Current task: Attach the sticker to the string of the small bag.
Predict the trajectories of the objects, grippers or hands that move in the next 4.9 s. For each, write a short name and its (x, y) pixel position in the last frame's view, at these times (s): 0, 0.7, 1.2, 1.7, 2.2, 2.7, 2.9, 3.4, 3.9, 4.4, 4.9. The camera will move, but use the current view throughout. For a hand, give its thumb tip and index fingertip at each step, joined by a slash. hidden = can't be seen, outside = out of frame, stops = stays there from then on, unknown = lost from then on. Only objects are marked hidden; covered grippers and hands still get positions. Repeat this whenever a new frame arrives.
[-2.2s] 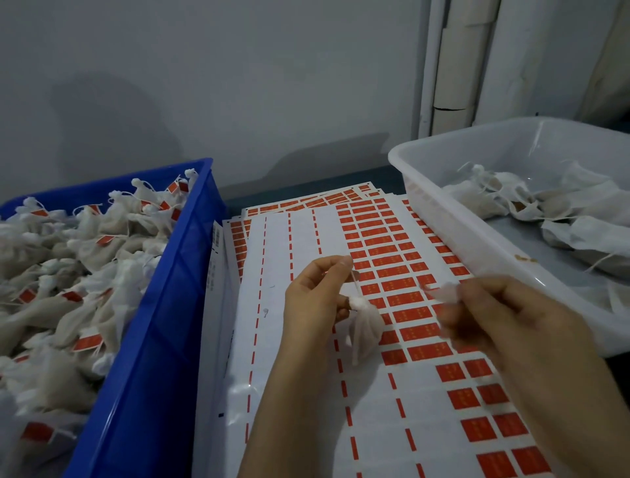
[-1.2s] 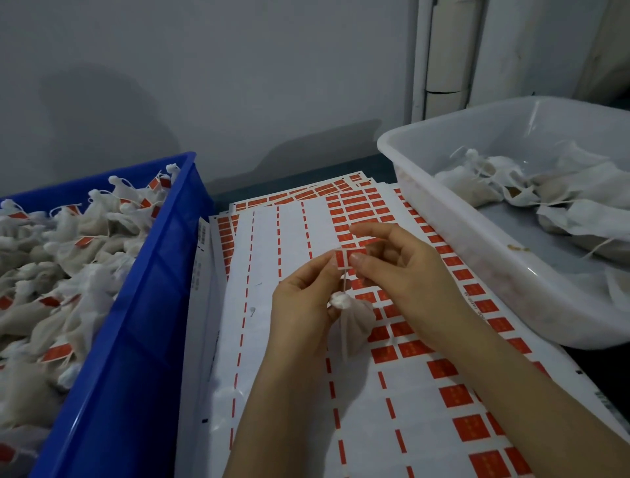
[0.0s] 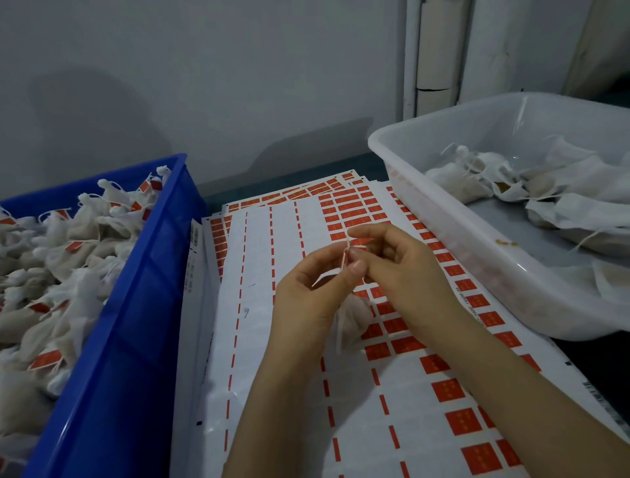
small white drawstring bag: (353, 315) (350, 313) (353, 307) (351, 306) (343, 304) (346, 305) (346, 305) stops
red sticker label: (350, 256) (343, 257) (347, 252) (350, 251) (339, 249) stops
left hand: (363, 259)/(356, 239) (341, 249)/(330, 232) (349, 256)/(328, 250) (349, 264)/(337, 235) (326, 248)/(329, 238) (335, 252)/(337, 241) (334, 250)/(338, 243) (336, 249)/(342, 244) (329, 246)/(337, 246) (325, 245)/(339, 248) (324, 244)/(329, 243)
right hand: (349, 243)/(352, 225) (350, 235)/(348, 239) (351, 237)/(355, 249) (352, 237)/(357, 240) (333, 255)/(346, 238) (346, 243)/(352, 238) (347, 241)/(356, 230) (347, 240)/(361, 233) (352, 237)/(362, 235) (338, 244)/(344, 240) (350, 236)/(350, 243)

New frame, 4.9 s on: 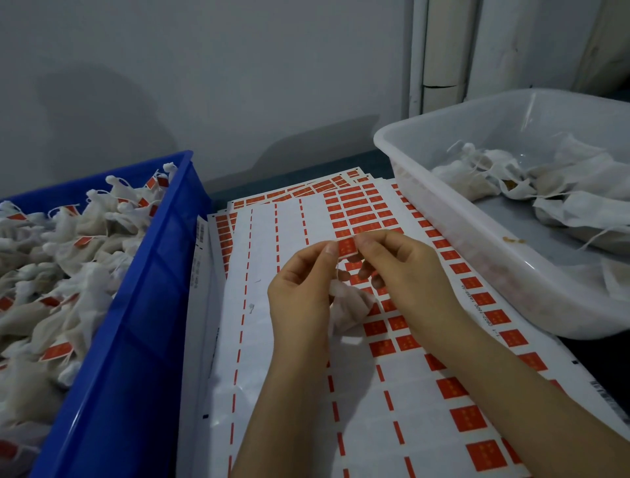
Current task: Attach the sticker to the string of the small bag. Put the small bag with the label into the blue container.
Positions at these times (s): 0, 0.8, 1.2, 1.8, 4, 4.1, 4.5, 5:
small white drawstring bag: (349, 306) (348, 293) (357, 303) (343, 305) (6, 438) stops
red sticker label: (346, 246) (331, 261) (352, 250) (334, 245) (39, 398) stops
white sheet of red stickers: (351, 332) (351, 332) (351, 332) (351, 332) (351, 332) (351, 332) (341, 317) (343, 316)
left hand: (329, 240)/(335, 240) (328, 263)/(337, 263) (338, 243)/(346, 244) (321, 240)/(325, 240) unknown
right hand: (355, 233)/(356, 240) (336, 256)/(343, 262) (357, 236)/(359, 245) (331, 253)/(334, 249) unknown

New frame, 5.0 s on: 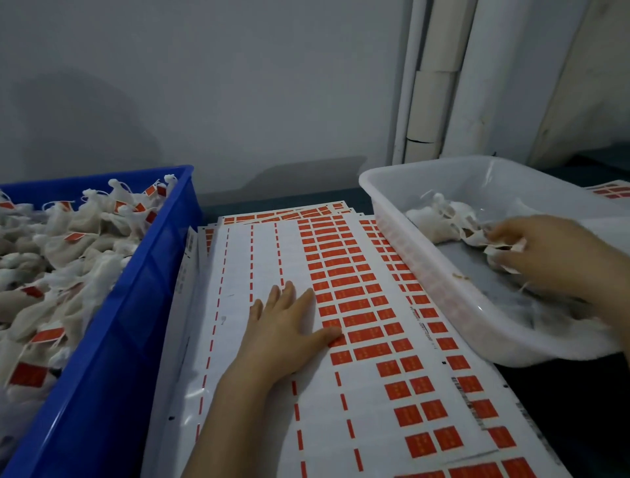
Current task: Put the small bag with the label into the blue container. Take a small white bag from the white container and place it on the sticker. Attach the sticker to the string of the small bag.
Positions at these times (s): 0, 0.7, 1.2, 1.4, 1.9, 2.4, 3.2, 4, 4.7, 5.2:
small white drawstring bag: (514, 260) (542, 271) (496, 216) (418, 239) (331, 284) (327, 299) (331, 304) (326, 305) (312, 289) (316, 284)
left hand: (342, 328)/(313, 278) (347, 332)/(319, 281) (347, 325)/(317, 277) (364, 309)/(321, 242) (348, 285)/(330, 274) (342, 275)/(332, 276) (342, 284)/(339, 286) (345, 286)/(348, 297) (326, 285)/(306, 278) (303, 258)/(323, 276)
right hand: (485, 253)/(481, 235) (529, 254)/(530, 257) (490, 159)/(484, 160) (418, 177)/(412, 187) (344, 252)/(341, 255) (347, 260)/(345, 266) (378, 249)/(367, 253) (375, 249)/(370, 255) (326, 278)/(333, 279) (320, 287)/(323, 289)

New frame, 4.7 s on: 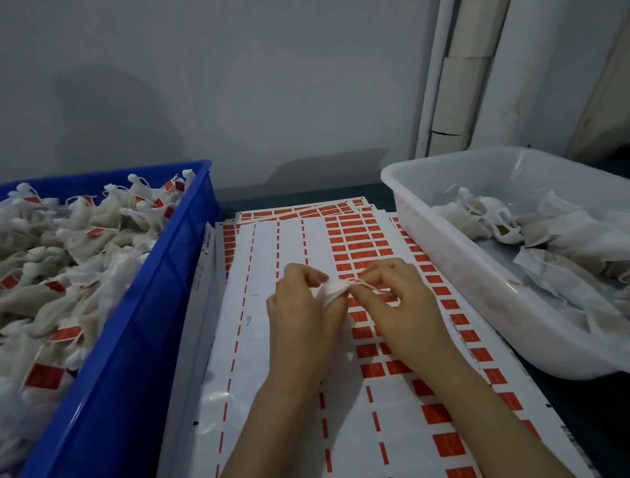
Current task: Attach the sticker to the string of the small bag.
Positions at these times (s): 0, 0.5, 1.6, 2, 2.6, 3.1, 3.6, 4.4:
small white drawstring bag: (333, 294) (338, 290) (327, 292) (333, 291) (324, 290) (334, 312) (350, 320) (342, 326)
left hand: (347, 288)/(326, 280) (323, 259)/(344, 278) (312, 279)/(309, 282) (313, 286)/(324, 304) (324, 273)/(331, 270) (333, 276)/(349, 278) (348, 289)/(364, 301) (339, 278)/(355, 283)
right hand: (348, 281)/(355, 283) (341, 291)/(344, 294) (334, 300)/(336, 288) (336, 306)/(343, 302) (328, 311)/(329, 308) (350, 295)/(345, 286) (359, 288)/(359, 281) (355, 278)/(348, 278)

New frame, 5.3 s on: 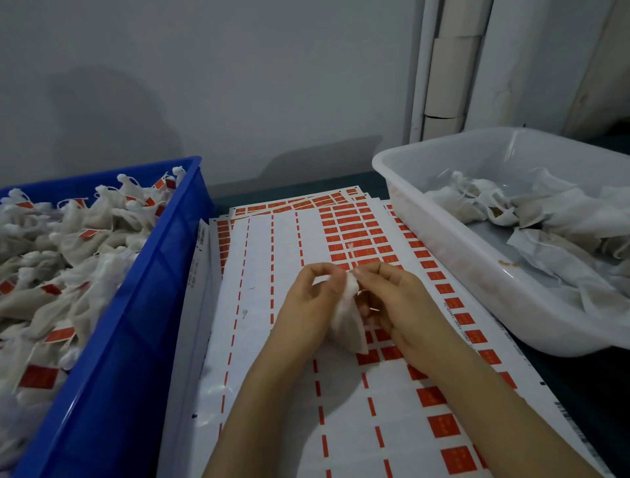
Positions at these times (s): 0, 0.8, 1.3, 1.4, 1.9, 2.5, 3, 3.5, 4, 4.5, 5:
small white drawstring bag: (346, 315) (336, 299) (347, 314) (351, 314) (377, 348) (300, 298) (298, 297) (304, 297) (310, 300) stops
white sheet of red stickers: (342, 328) (342, 328) (342, 328) (342, 328) (342, 328) (329, 324) (306, 319) (306, 323) (310, 326) stops
left hand: (340, 262)/(342, 260) (348, 276)/(344, 267) (351, 283)/(349, 287) (349, 284)/(348, 288) (353, 274)/(364, 282) (288, 243)/(292, 243) (272, 246)/(277, 244) (286, 244)/(290, 246) (294, 247)/(297, 246) stops
right hand: (353, 264)/(345, 271) (371, 263)/(366, 277) (373, 256)/(366, 263) (373, 255)/(369, 263) (350, 265)/(342, 264) (347, 286)/(352, 256) (334, 289)/(330, 267) (323, 344)/(322, 318) (326, 339)/(323, 328) (321, 353)/(323, 332) (325, 340)/(319, 324)

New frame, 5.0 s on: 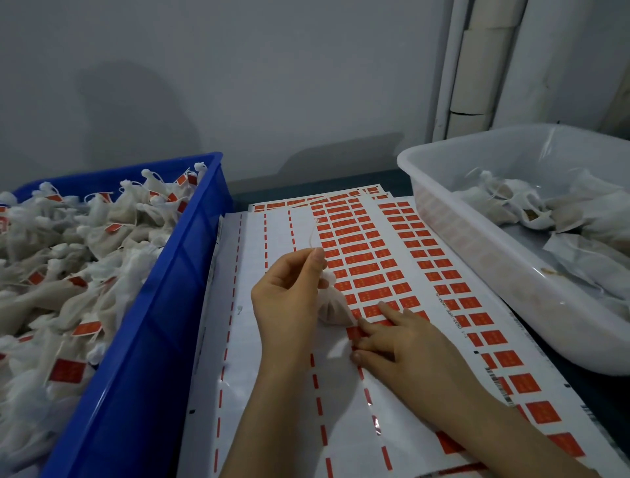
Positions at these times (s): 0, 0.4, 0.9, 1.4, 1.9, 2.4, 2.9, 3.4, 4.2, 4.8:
small white drawstring bag: (334, 305) (333, 304) (335, 296) (353, 345) (358, 346) (374, 355) (377, 357) (379, 357) (376, 354) (373, 346)
red sticker label: (362, 350) (363, 349) (385, 323) (400, 283) (412, 286) (391, 288) (397, 287) (405, 282) (390, 277) (389, 271)
left hand: (315, 248)/(319, 248) (314, 247)/(318, 248) (317, 244)/(320, 243) (363, 270)/(370, 269) (367, 266)/(375, 264) (385, 274)/(396, 271) (389, 276)/(407, 275) (413, 272)/(419, 268) (385, 265)/(396, 264) (384, 268)/(379, 272)
right hand: (347, 344)/(340, 326) (346, 344)/(346, 337) (379, 302)/(384, 304) (416, 279)/(402, 284) (419, 283)/(411, 268) (406, 286)/(403, 253) (407, 285)/(406, 257) (412, 282)/(413, 259) (411, 283)/(404, 264) (400, 287)/(407, 255)

